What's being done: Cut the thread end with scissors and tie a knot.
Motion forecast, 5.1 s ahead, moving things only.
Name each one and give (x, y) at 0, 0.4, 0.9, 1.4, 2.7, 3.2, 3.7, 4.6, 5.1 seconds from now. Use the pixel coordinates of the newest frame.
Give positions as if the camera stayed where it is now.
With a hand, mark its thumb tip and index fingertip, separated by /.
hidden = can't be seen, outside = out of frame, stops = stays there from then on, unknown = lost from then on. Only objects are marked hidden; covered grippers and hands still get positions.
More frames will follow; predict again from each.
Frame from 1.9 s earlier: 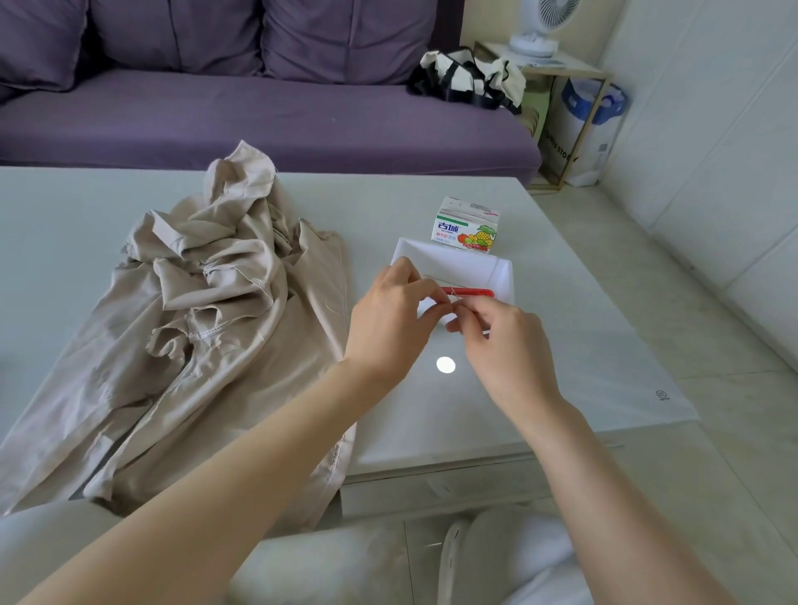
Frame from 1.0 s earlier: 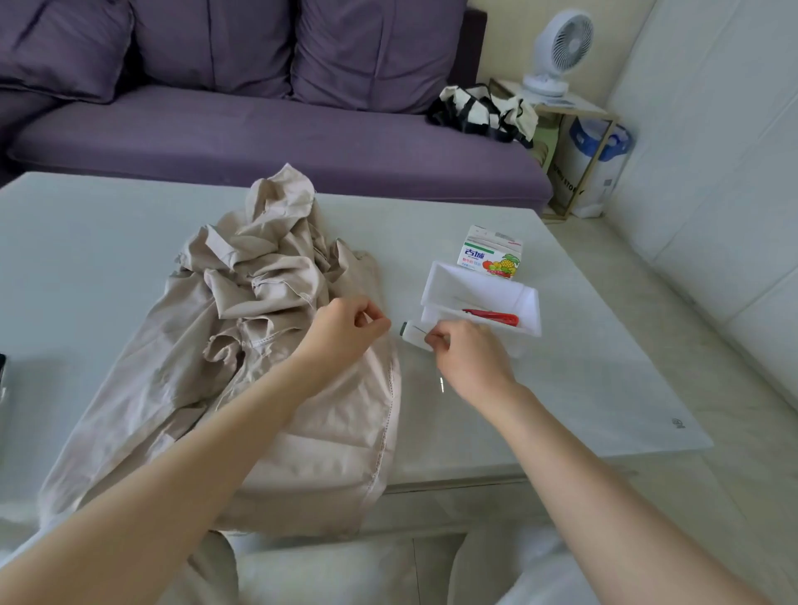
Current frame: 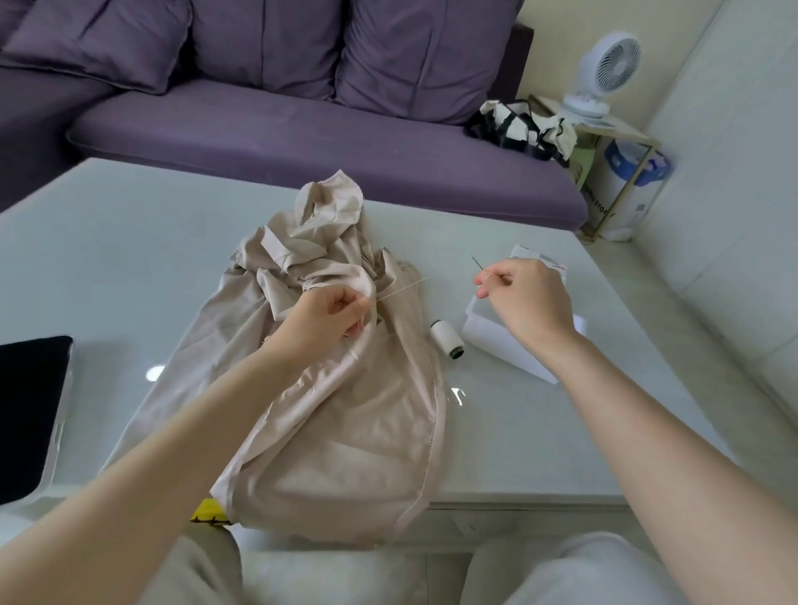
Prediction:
sewing needle: (478, 264) (535, 256) (690, 317) (757, 390) (768, 367) (782, 413) (753, 408) (755, 432) (766, 461)
length of white thread: (418, 281) (457, 296) (626, 322) (651, 400) (627, 351) (637, 363) (635, 383) (625, 379) (614, 398)
left hand: (367, 298)/(364, 322) (407, 317)/(405, 327) (473, 351)/(471, 357) (513, 383)/(511, 391) (457, 347)/(471, 356) (454, 342)/(449, 346) (518, 355)/(535, 349) (500, 342)/(510, 356) (477, 344)/(482, 352)
right hand: (498, 277)/(474, 282) (560, 269)/(534, 275) (717, 342)/(679, 342) (776, 415)/(736, 408) (790, 390)/(748, 385) outside/(767, 427) (769, 431)/(732, 422) (771, 456)/(734, 447) (783, 481)/(745, 471)

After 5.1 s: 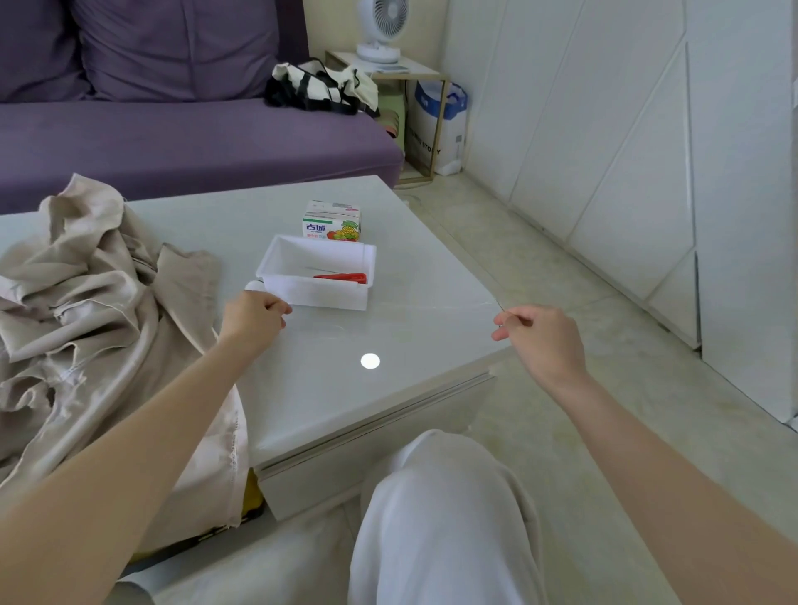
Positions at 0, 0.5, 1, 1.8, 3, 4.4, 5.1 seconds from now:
sewing needle: (500, 308) (451, 311) (402, 315) (147, 382) hidden hidden outside
length of white thread: (397, 306) (357, 326) (364, 298) (119, 359) (13, 361) (2, 378) outside
left hand: (276, 305)/(287, 311) (464, 304)/(474, 299) (320, 278)/(333, 289) (133, 308)/(131, 305) outside outside (52, 335)/(93, 351)
right hand: (512, 318)/(491, 321) (491, 309)/(471, 316) (412, 320)/(397, 334) (136, 326)/(145, 267) (74, 334)/(71, 357) (107, 348)/(108, 366) (70, 355)/(76, 382)

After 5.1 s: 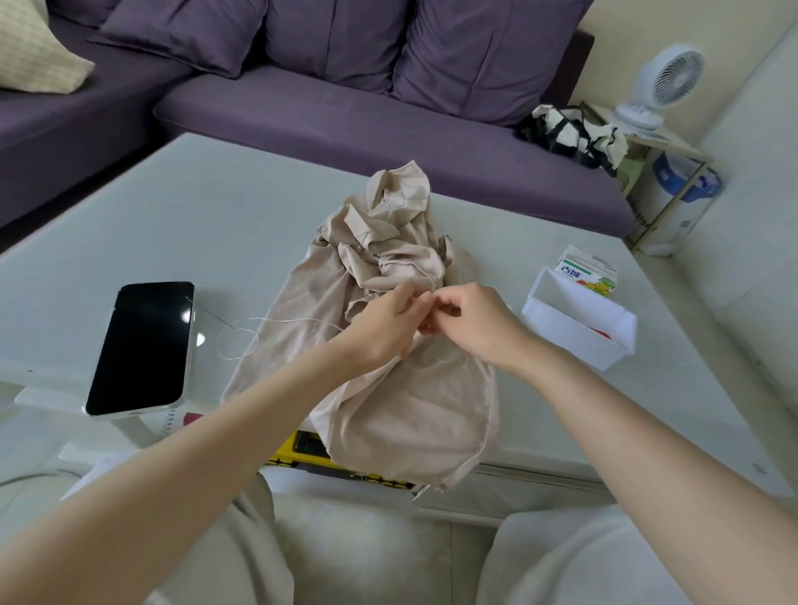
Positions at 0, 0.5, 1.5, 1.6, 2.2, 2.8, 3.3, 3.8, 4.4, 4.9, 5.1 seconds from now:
length of white thread: (287, 322) (260, 323) (308, 320) (307, 320) (313, 321) (323, 317) (325, 316) (324, 314) (324, 316) (319, 319) (318, 320)
red thread snips: (600, 333) (600, 333) (600, 333) (600, 333) (600, 333) (600, 333) (593, 316) (585, 296) (557, 259) (520, 343) (508, 346)
left hand: (430, 290)/(435, 311) (369, 291)/(371, 306) (463, 314)/(459, 342) (457, 322)/(454, 342) (440, 320)/(438, 332) (479, 311)/(480, 320) (481, 313)/(481, 322) (482, 311)/(483, 320) (455, 306)/(459, 316) (417, 288)/(418, 299) (416, 293)/(414, 305)
right hand: (424, 307)/(419, 329) (453, 323)/(452, 339) (461, 324)/(455, 341) (459, 330)/(461, 347) (510, 333)/(501, 318) (586, 329)/(579, 315) (594, 331)/(574, 331) (573, 312)/(569, 308) (526, 276)/(502, 293) (488, 342)/(470, 370) (477, 346)/(462, 373)

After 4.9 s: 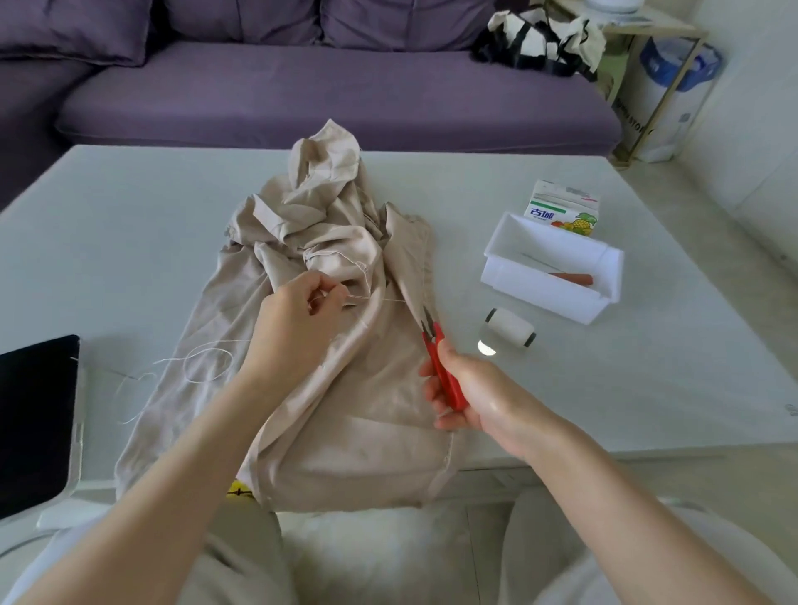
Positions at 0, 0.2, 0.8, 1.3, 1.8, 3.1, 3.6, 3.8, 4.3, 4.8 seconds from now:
length of white thread: (214, 355) (214, 357) (212, 356) (211, 356) (211, 357) (237, 355) stops
red thread snips: (440, 355) (429, 360) (408, 357) (406, 346) (447, 317) (550, 355) stops
left hand: (337, 286)/(341, 299) (337, 292)/(338, 307) (336, 300)/(338, 315) (342, 305)/(347, 318) (341, 300)/(343, 315) (432, 289)/(441, 303) (455, 316)/(458, 332) (455, 323)/(459, 339) (447, 309)/(465, 325) (438, 304)/(449, 320)
right hand: (435, 334)/(418, 374) (424, 341)/(410, 377) (406, 333)/(391, 372) (401, 330)/(399, 365) (449, 312)/(440, 352) (449, 359)/(443, 363) (477, 314)/(469, 312) (475, 309)/(468, 306) (453, 324)/(460, 307) (443, 326)/(439, 314)

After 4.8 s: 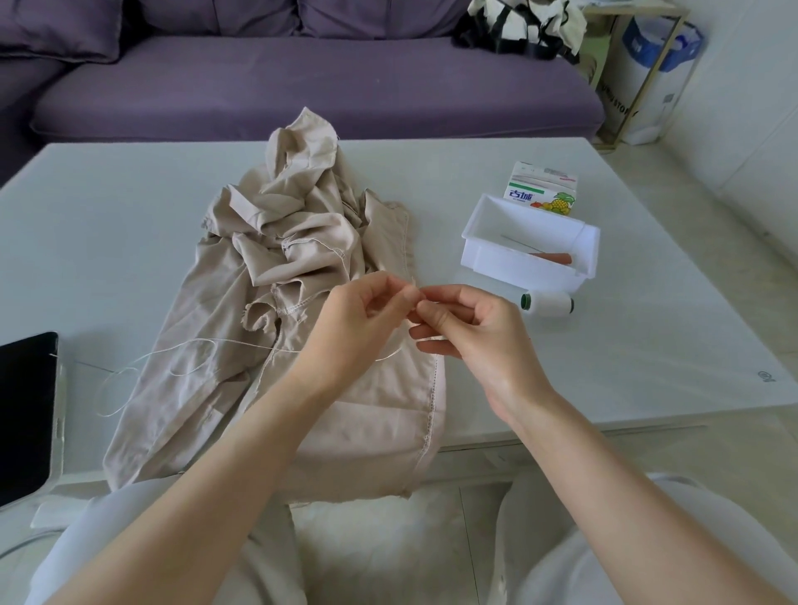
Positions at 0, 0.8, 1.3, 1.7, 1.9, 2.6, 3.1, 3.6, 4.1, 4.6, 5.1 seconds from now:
length of white thread: (214, 343) (214, 345) (217, 348) (219, 350) (222, 349) (228, 349) stops
left hand: (412, 284)/(423, 299) (408, 307)/(409, 327) (399, 274)/(398, 297) (400, 309)/(401, 305) (405, 291)/(413, 290) (406, 302)/(418, 314) (409, 293)/(413, 308) (398, 294)/(423, 303) (403, 294)/(411, 306) (370, 293)/(380, 293) (420, 298)/(419, 299)
right hand: (417, 305)/(412, 293) (437, 287)/(432, 295) (392, 349)/(387, 353) (408, 317)/(409, 315) (422, 293)/(417, 294) (414, 295)/(410, 299) (418, 295)/(412, 305) (418, 294)/(416, 285) (412, 300)/(408, 292) (424, 285)/(419, 281) (415, 289)/(412, 288)

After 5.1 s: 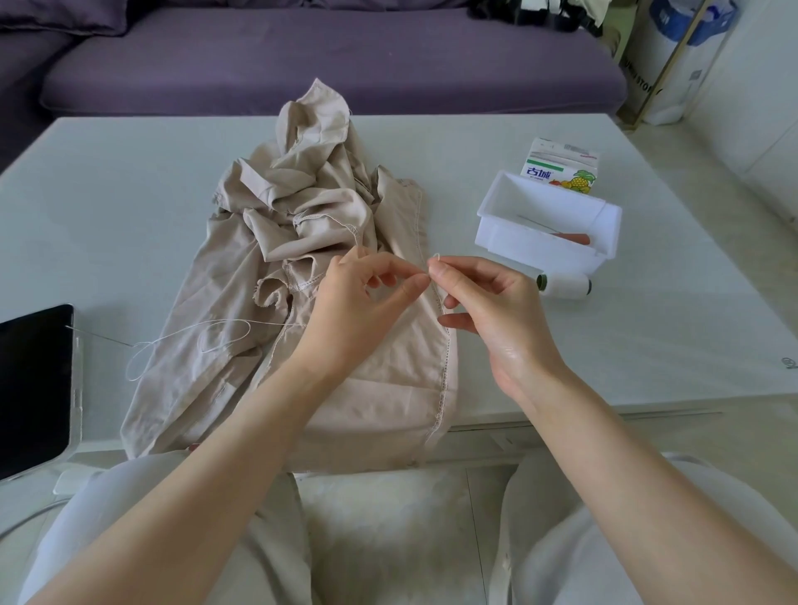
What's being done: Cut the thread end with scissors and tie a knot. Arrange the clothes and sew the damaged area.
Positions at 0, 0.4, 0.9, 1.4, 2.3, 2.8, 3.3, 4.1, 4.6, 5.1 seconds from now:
sewing needle: (115, 341) (115, 341) (115, 341) (115, 341) hidden hidden hidden hidden (530, 281) (521, 298)
length of white thread: (246, 323) (246, 322) (369, 241) (355, 303) (485, 363) (448, 332) (404, 386) (449, 498) (451, 445) (473, 446)
left hand: (435, 274)/(434, 275) (419, 282)/(422, 285) (343, 238)/(333, 257) (339, 343)/(332, 359) (574, 255)/(565, 263) (394, 371)/(386, 396) (303, 444)/(293, 478) (438, 317)/(450, 339) (416, 370)/(417, 334) (406, 357)/(417, 332)
right hand: (430, 265)/(427, 263) (461, 245)/(457, 248) (492, 262)/(491, 260) (546, 270)/(540, 259) (538, 201)/(522, 200) (563, 240)/(567, 237) (596, 257)/(597, 241) (420, 356)/(397, 366) (554, 307)/(567, 326) (544, 305)/(542, 294)

